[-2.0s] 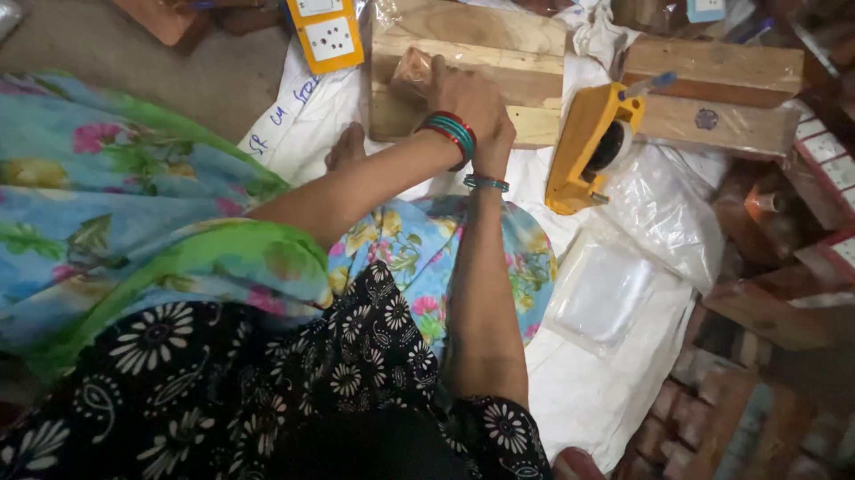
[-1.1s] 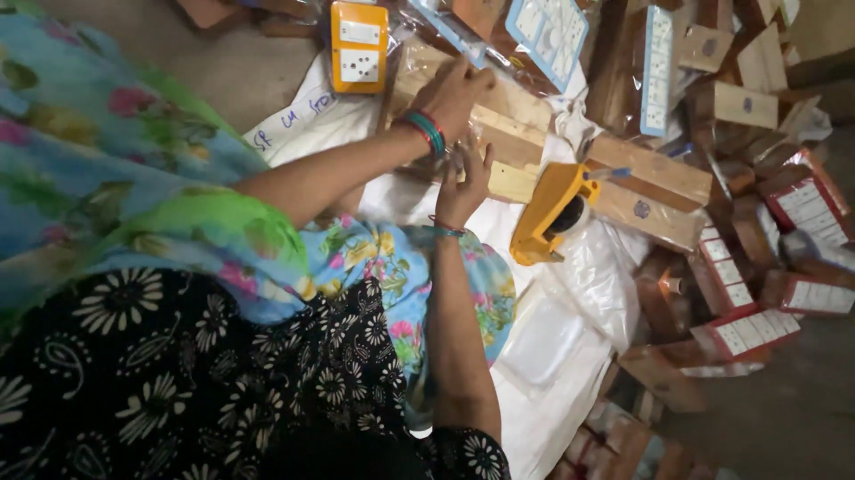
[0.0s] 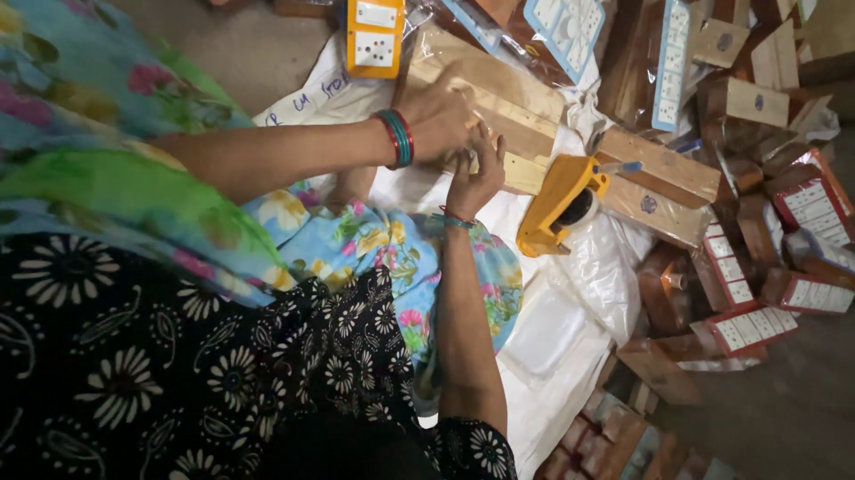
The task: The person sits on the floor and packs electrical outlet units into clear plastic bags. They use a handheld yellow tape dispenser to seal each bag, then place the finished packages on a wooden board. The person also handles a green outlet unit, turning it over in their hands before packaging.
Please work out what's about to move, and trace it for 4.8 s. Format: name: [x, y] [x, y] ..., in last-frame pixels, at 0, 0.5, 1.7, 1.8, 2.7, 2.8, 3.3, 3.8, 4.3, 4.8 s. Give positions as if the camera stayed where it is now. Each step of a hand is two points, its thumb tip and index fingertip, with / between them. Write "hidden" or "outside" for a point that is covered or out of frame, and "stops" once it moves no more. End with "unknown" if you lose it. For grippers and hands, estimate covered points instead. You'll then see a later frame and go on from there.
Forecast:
left hand: [463, 140]/[462, 139] [402, 140]/[430, 98] [461, 111]/[450, 64] [462, 113]/[454, 83] [457, 124]/[464, 115] [457, 124]/[459, 119] [457, 124]/[462, 111] [465, 103]/[471, 98] [462, 106]/[462, 100] [450, 112]/[470, 97]
right hand: [464, 151]/[474, 135] [466, 153]/[472, 125] [488, 121]/[487, 106] [487, 123]/[486, 109] [469, 156]/[468, 126] [469, 153]/[466, 125] [465, 132]/[472, 106] [477, 114]/[486, 105] [472, 116]/[476, 118] [481, 125]/[482, 127]

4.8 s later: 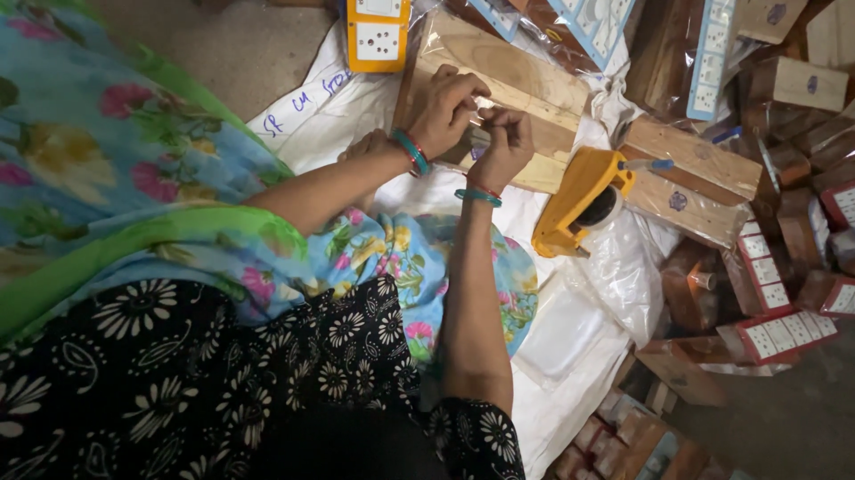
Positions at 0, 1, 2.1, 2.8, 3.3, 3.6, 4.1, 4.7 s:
small orange and wood outlet box in clear plastic bag: [470, 125] [479, 116] [484, 116] [484, 122] [482, 142] [484, 130] [475, 118] [473, 115]
left hand: [463, 109]/[483, 94] [467, 127]/[466, 126] [478, 132]/[480, 122] [485, 133]/[497, 116] [458, 157]/[483, 129] [460, 144]/[470, 101] [447, 126]/[425, 52] [444, 117]/[446, 50]
right hand: [495, 121]/[496, 124] [586, 231]/[575, 234] [528, 130]/[522, 123] [484, 141]/[495, 156] [570, 202]/[579, 206] [593, 230]/[593, 229] [570, 263]/[567, 265] [557, 214]/[554, 219]

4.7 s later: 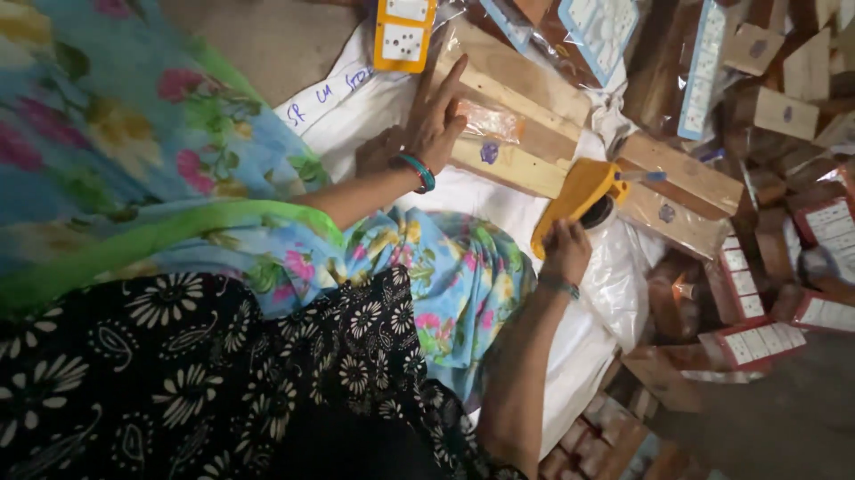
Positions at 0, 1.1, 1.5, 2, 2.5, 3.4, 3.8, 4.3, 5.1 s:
small orange and wood outlet box in clear plastic bag: [486, 121] [491, 143] [485, 150] [484, 149] [492, 154] [486, 147] [493, 145] [494, 131] [479, 138]
left hand: [457, 123]/[463, 58] [472, 143]/[485, 117] [467, 160]/[492, 123] [458, 163]/[482, 132] [461, 166]/[485, 140] [472, 154]/[505, 145] [485, 153]/[502, 127] [477, 165]/[545, 130] [476, 93]/[475, 88]
right hand: [562, 220]/[560, 225] [450, 155]/[461, 160] [592, 227]/[600, 229] [594, 241]/[588, 243] [564, 267]/[560, 270] [490, 158]/[505, 167] [476, 158]/[489, 172] [480, 174]/[523, 164] [458, 162]/[491, 143]

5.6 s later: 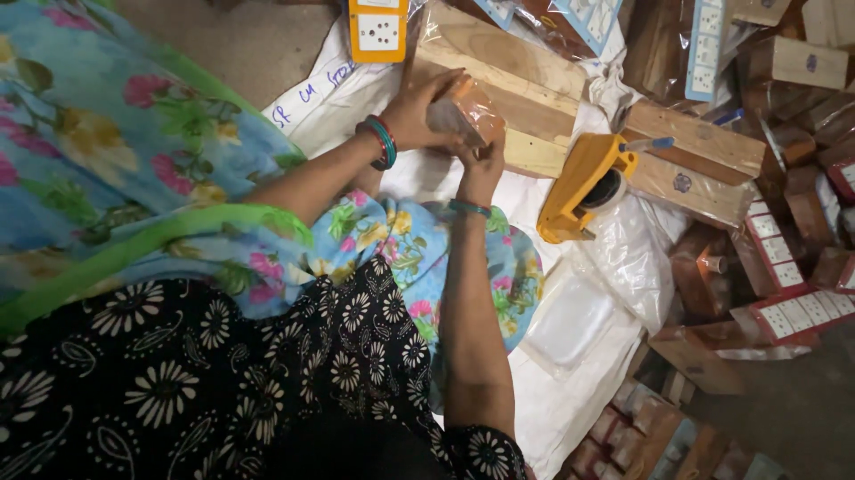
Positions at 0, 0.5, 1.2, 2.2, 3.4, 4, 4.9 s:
small orange and wood outlet box in clear plastic bag: [466, 113] [452, 119] [452, 95] [462, 102] [470, 97] [471, 105] [477, 108]
left hand: [457, 140]/[457, 71] [431, 114]/[449, 85] [468, 151]/[487, 117] [462, 154]/[491, 92] [459, 113]/[479, 76] [461, 165]/[484, 98] [449, 100]/[451, 78]
right hand: [457, 144]/[483, 117] [474, 155]/[495, 124] [604, 221]/[601, 218] [539, 186]/[534, 179] [489, 157]/[496, 155] [475, 165]/[485, 133] [608, 225]/[609, 224]

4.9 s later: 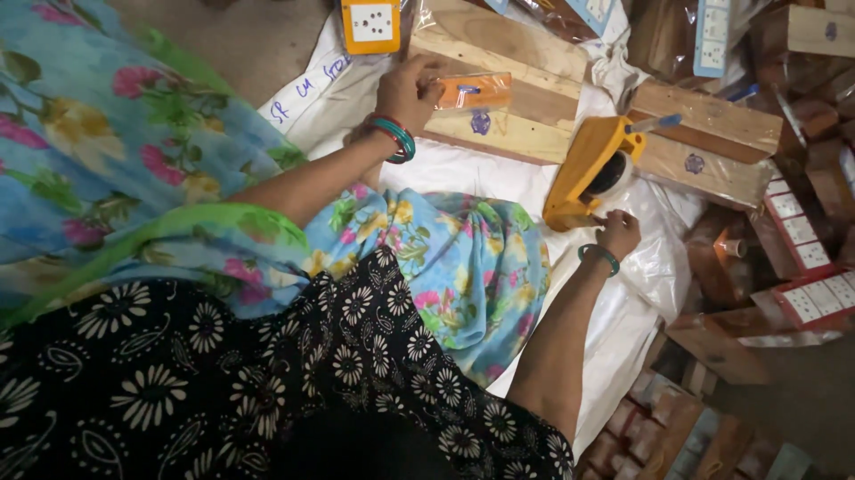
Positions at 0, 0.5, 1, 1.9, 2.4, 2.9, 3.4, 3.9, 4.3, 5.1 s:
small orange and wood outlet box in clear plastic bag: [472, 92] [477, 96] [476, 90] [471, 118] [477, 122] [485, 95] [481, 105] [484, 104] [457, 105] [452, 106]
left hand: [442, 86]/[443, 62] [432, 94]/[412, 53] [475, 102]/[505, 44] [458, 124]/[481, 101] [484, 137]/[499, 104] [458, 122]/[480, 84] [453, 128]/[463, 85] [453, 119]/[466, 97] [465, 90]/[462, 70] [458, 80]/[456, 75]
right hand: [616, 210]/[618, 209] [610, 226]/[606, 227] [579, 223]/[579, 224] [524, 159]/[525, 147] [532, 159]/[532, 148] [518, 154]/[520, 141] [477, 111]/[496, 119] [463, 123]/[485, 130] [451, 150]/[484, 128] [427, 137]/[483, 105]

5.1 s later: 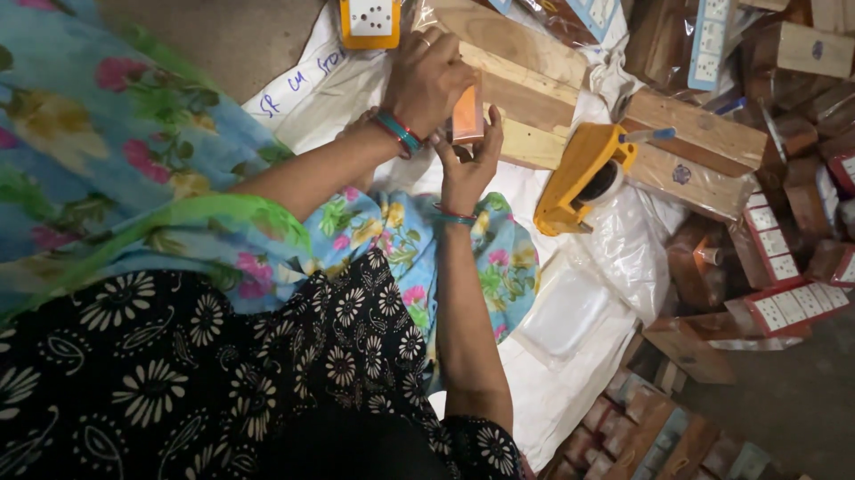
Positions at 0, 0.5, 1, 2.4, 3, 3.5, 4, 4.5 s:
small orange and wood outlet box in clear plastic bag: [461, 107] [471, 101] [481, 124] [484, 111] [489, 116] [475, 116] stops
left hand: [469, 82]/[468, 77] [463, 124]/[482, 60] [467, 126]/[506, 71] [480, 132]/[513, 111] [497, 138]/[505, 80] [493, 81]/[484, 77] [489, 67]/[474, 59] [474, 93]/[473, 83]
right hand: [434, 136]/[491, 108] [503, 178]/[536, 155] [588, 213]/[582, 214] [500, 126]/[518, 129] [481, 134]/[492, 129] [478, 127]/[495, 106] [479, 119]/[511, 96] [481, 120]/[495, 105]

